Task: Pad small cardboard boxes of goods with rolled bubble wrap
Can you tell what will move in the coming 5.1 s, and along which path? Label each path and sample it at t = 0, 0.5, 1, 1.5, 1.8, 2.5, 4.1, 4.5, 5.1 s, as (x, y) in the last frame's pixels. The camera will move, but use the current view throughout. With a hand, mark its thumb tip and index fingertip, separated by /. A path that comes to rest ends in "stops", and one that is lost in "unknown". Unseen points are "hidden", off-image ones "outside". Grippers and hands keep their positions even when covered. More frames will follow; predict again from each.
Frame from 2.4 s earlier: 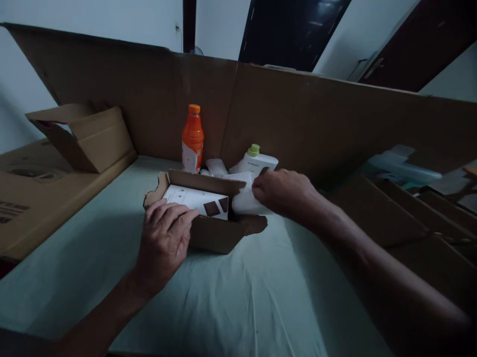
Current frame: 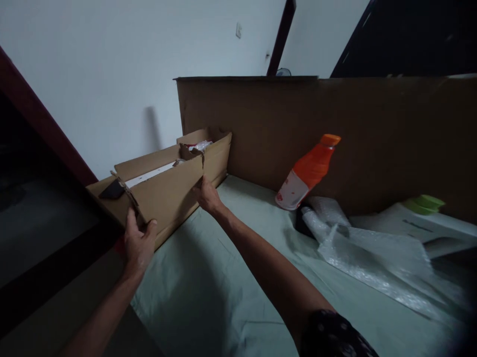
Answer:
cardboard box with white carton: (160, 193) (163, 186) (181, 190) stops
wide bubble wrap sheet: (373, 260) (373, 260) (373, 260) (320, 268) (323, 294) (334, 303) hidden hidden hidden
left hand: (156, 219)/(139, 202) (165, 215)/(137, 196) (223, 282)/(210, 249) (346, 312)/(318, 268) (347, 325)/(342, 303) (364, 348)/(319, 289) unknown
right hand: (195, 190)/(198, 179) (195, 203)/(193, 183) (271, 256)/(264, 239) (414, 352)/(408, 328) unknown

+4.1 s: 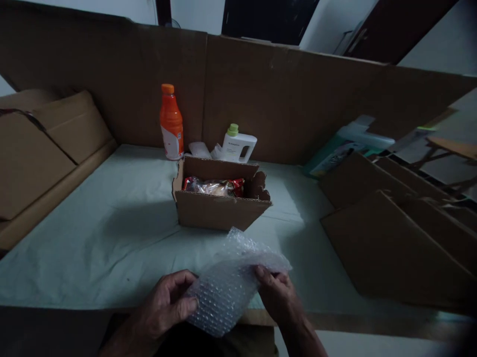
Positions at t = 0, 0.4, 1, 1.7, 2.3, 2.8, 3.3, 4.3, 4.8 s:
wide bubble wrap sheet: (231, 283) (282, 264) (283, 247) (256, 261) (272, 289) (276, 299) (284, 297) (270, 282) (268, 277)
cardboard box with clear snack bag: (220, 198) (220, 198) (198, 201) (194, 205) stops
left hand: (198, 302)/(197, 303) (173, 232)/(165, 219) (176, 224)/(164, 207) (210, 283)/(209, 262) (227, 288)/(243, 283) (228, 285)/(244, 285) (225, 311)/(251, 290) (233, 268)/(232, 249) (256, 255)/(255, 229)
right hand: (257, 266)/(246, 266) (315, 255)/(318, 246) (230, 247)/(243, 220) (281, 247)/(276, 247) (308, 311)/(305, 310) (309, 336)/(291, 318) (281, 321)/(272, 324) (297, 285)/(303, 279) unknown

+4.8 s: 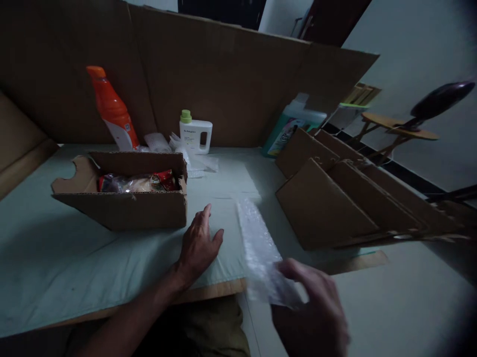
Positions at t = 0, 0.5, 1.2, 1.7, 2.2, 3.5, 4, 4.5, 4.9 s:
wide bubble wrap sheet: (223, 248) (219, 243) (216, 238) (218, 242) (200, 264) hidden (160, 185) stops
cardboard box with clear snack bag: (130, 193) (130, 193) (130, 193) (130, 193) hidden (140, 188) (147, 188) (146, 188) (111, 191)
left hand: (213, 231)/(209, 207) (196, 278)/(214, 263) (208, 257)/(210, 239) (205, 249)/(208, 237) (197, 269)/(199, 259) (106, 206)/(117, 197) (100, 211)/(74, 186) (97, 227)/(85, 206) (64, 230)/(57, 213)

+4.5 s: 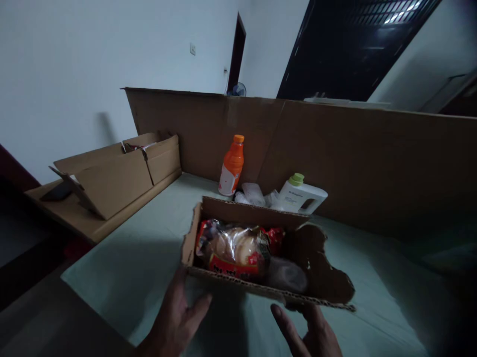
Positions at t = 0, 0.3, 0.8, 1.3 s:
cardboard box with clear snack bag: (253, 258) (220, 244) (180, 215) (181, 186)
left hand: (206, 284)/(198, 249) (182, 269)/(177, 243) (159, 225)/(163, 214) (163, 210)/(165, 210)
right hand: (272, 298)/(277, 292) (244, 283)/(247, 273) (210, 280)/(209, 254) (185, 216)/(189, 203)

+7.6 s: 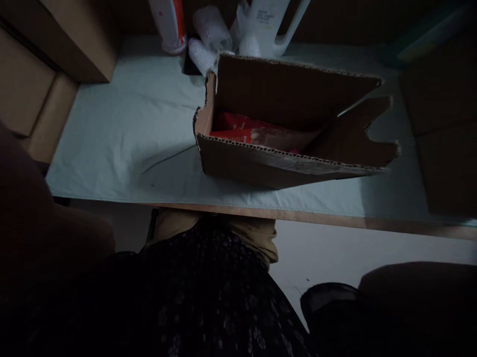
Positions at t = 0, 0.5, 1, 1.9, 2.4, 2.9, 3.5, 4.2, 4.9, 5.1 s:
cardboard box with red packets: (287, 127) (287, 127) (222, 123) (197, 108) (190, 105) (238, 59) stops
narrow bubble wrap strip: (250, 46) (250, 46) (250, 46) (277, 53) (305, 136) (288, 153) (252, 160) (253, 164) (222, 193) (221, 189)

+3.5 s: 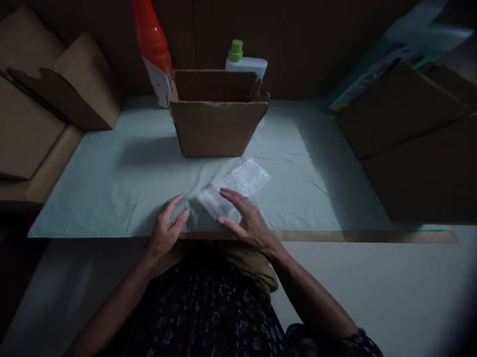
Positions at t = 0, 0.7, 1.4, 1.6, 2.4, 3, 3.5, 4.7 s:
narrow bubble wrap strip: (235, 188) (238, 190) (213, 219) (212, 215) (211, 199) (210, 198) (211, 204) (206, 229)
left hand: (185, 210)/(185, 196) (212, 197)/(228, 179) (178, 239)/(187, 241) (195, 262)/(206, 265) (198, 216)/(195, 190) (193, 221)/(200, 208) (195, 225)/(203, 213) (200, 227)/(202, 219)
right hand: (220, 216)/(220, 192) (242, 258)/(233, 255) (251, 171)/(247, 170) (229, 167)/(225, 159) (221, 233)/(223, 213) (221, 224)/(216, 215) (220, 227)/(215, 220) (221, 224)/(221, 216)

